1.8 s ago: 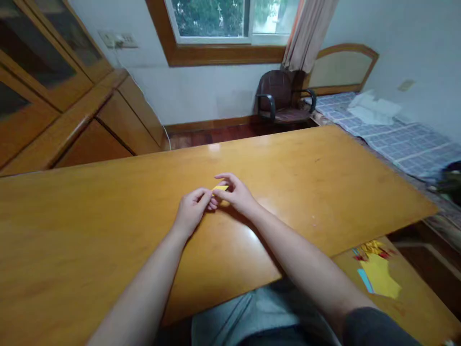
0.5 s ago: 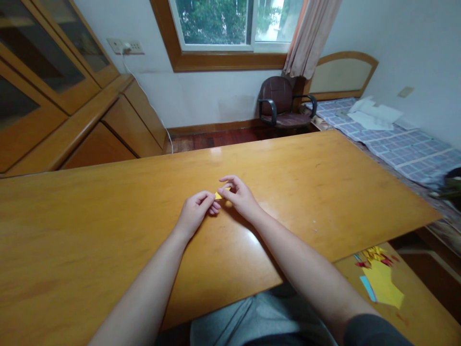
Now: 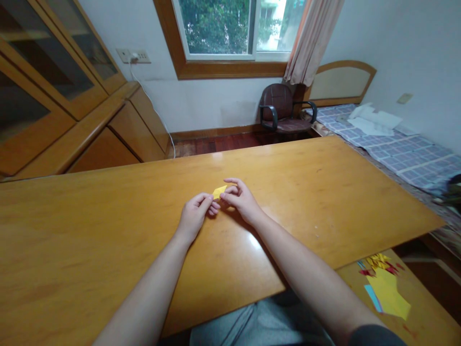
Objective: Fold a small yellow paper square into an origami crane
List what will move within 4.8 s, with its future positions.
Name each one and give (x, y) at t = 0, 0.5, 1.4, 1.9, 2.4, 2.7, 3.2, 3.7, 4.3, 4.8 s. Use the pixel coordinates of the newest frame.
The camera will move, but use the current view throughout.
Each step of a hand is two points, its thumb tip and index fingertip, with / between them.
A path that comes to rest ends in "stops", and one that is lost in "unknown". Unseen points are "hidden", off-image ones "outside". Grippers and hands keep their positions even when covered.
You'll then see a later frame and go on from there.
right hand: (222, 195)/(226, 182) (220, 197)/(224, 189) (219, 196)/(224, 192) stops

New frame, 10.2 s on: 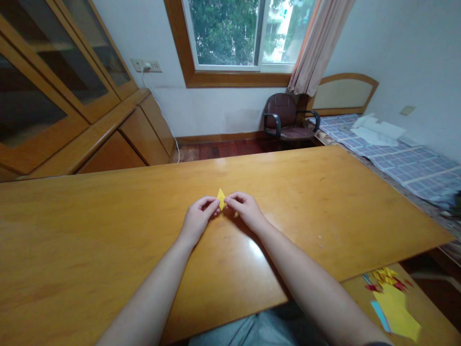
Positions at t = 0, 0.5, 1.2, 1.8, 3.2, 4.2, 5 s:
left hand: (221, 202)/(220, 204) (217, 200)/(219, 205) (217, 201)/(218, 206) (218, 200)/(219, 204) (216, 200)/(218, 194) stops
right hand: (226, 200)/(227, 205) (226, 199)/(227, 204) (225, 202)/(225, 196) (223, 207)/(223, 206) (225, 205)/(224, 205) (226, 201)/(232, 192) (225, 207)/(230, 190)

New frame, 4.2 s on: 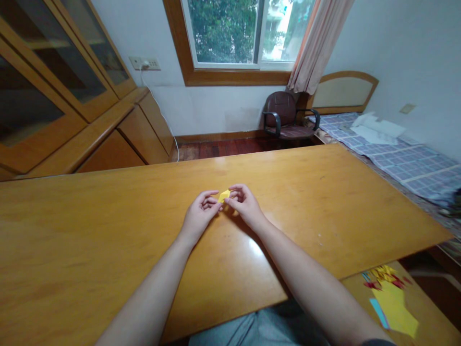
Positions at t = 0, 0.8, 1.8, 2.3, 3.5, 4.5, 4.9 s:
left hand: (222, 204)/(217, 195) (221, 206)/(218, 195) (223, 206)/(220, 209) (223, 206)/(219, 209) (223, 205)/(223, 210) (221, 204)/(219, 207) (221, 203)/(218, 207)
right hand: (225, 200)/(231, 190) (224, 206)/(229, 189) (225, 203)/(229, 189) (225, 202)/(232, 188) (224, 202)/(228, 188) (224, 203)/(224, 200) (225, 201)/(228, 196)

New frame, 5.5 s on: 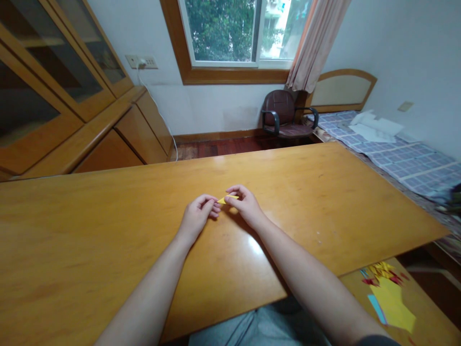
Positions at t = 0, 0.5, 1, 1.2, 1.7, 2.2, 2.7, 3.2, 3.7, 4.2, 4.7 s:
folded yellow origami paper: (227, 199) (229, 202) (223, 203) (222, 201) (224, 198) (224, 198) (221, 196) stops

